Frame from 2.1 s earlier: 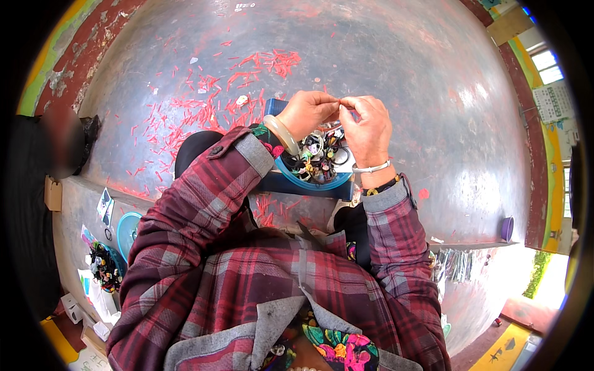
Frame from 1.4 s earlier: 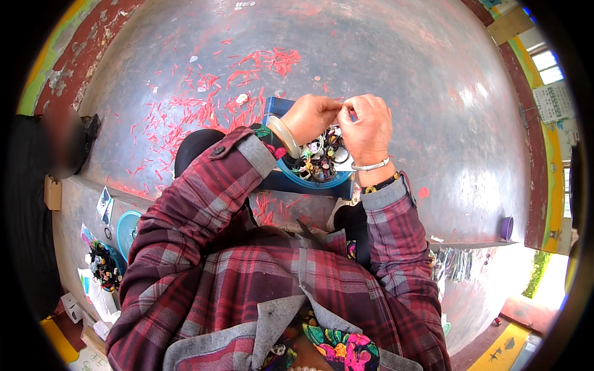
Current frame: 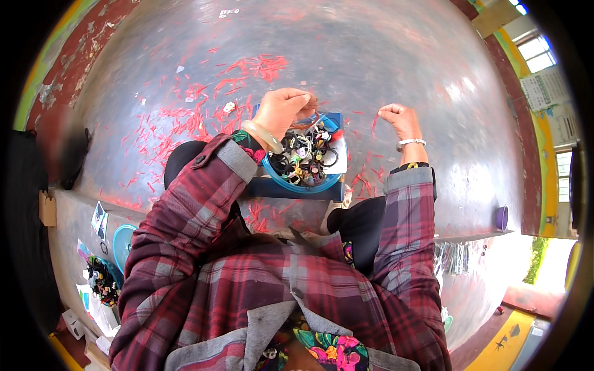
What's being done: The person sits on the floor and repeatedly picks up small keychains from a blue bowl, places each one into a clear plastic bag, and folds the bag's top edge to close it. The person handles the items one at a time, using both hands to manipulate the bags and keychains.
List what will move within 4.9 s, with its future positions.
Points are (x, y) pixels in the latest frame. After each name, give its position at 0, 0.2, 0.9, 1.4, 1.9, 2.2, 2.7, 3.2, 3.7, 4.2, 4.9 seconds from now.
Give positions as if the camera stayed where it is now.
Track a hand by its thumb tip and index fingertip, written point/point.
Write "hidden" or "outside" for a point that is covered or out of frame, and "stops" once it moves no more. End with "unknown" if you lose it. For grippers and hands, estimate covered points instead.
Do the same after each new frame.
orange-red elastic hair ties: (304, 118) (305, 120) (302, 122) (303, 123) (303, 125) (306, 124) (307, 126) (309, 125) (315, 133) (329, 137) (330, 135)
thin red strip: (374, 123) (380, 133) (389, 137) (390, 139) (421, 135) (419, 133) (416, 129) (405, 128) (395, 128) (359, 128) (359, 117)
left hand: (306, 96)/(313, 99) (306, 97)/(313, 100) (304, 101)/(310, 103) (307, 103)/(312, 106) (307, 103)/(313, 107) (309, 104)/(316, 108) (311, 106)/(318, 110) (311, 105)/(318, 110) (320, 115)/(328, 119) (331, 119)/(344, 119) (326, 111)/(337, 119)
right hand: (381, 114)/(381, 113) (384, 128)/(381, 124) (388, 143)/(389, 128) (401, 145)/(403, 134) (407, 144)/(408, 132) (406, 153)/(411, 143) (408, 127)/(399, 129) (407, 143)/(408, 130) (388, 130)/(394, 104) (355, 125)/(371, 82) (386, 121)/(384, 109)

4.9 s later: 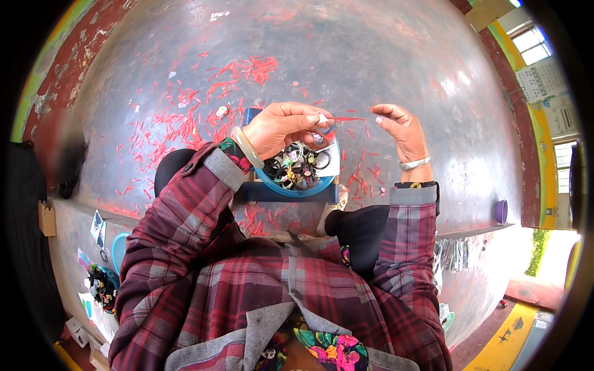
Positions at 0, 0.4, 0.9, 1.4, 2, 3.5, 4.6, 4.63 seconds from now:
left hand: (314, 115)/(326, 122) (314, 114)/(325, 124) (310, 112)/(322, 118) (310, 110)/(320, 115) (308, 103)/(318, 103) (308, 110)/(320, 112) (313, 111)/(319, 113) (313, 112)/(319, 113)
right hand: (378, 121)/(375, 108) (368, 125)/(368, 119) (375, 125)/(374, 121) (398, 120)/(398, 117) (334, 116)/(333, 112) (340, 120)/(333, 114) (325, 113)/(325, 111) (325, 113)/(325, 111)

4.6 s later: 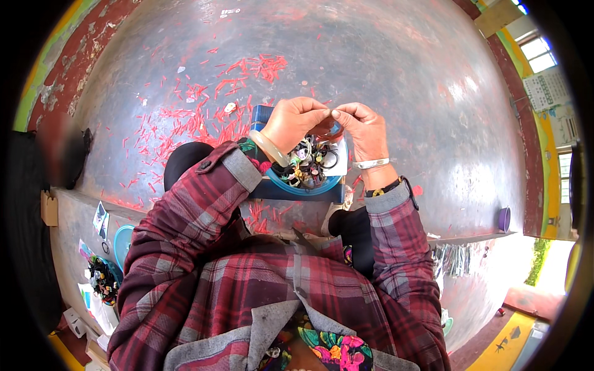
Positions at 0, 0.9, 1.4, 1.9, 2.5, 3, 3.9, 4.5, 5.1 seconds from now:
orange-red elastic hair ties: (328, 128) (332, 123) (328, 129) (337, 126) (334, 121) (339, 130) (163, 123) (125, 251) hidden
left hand: (324, 111)/(329, 113) (324, 111)/(328, 108) (325, 114)/(324, 117) (324, 107)/(326, 116) (324, 113)/(325, 118) (327, 124)/(327, 129) (149, 137)/(153, 125) (121, 258)/(120, 257) outside
right hand: (336, 113)/(335, 111) (345, 111)/(344, 111) (338, 115)/(338, 115) (355, 105)/(350, 105) (362, 99)/(358, 101) (349, 105)/(343, 111) (364, 98)/(357, 106) (359, 100)/(354, 108) (313, 160)/(307, 166)

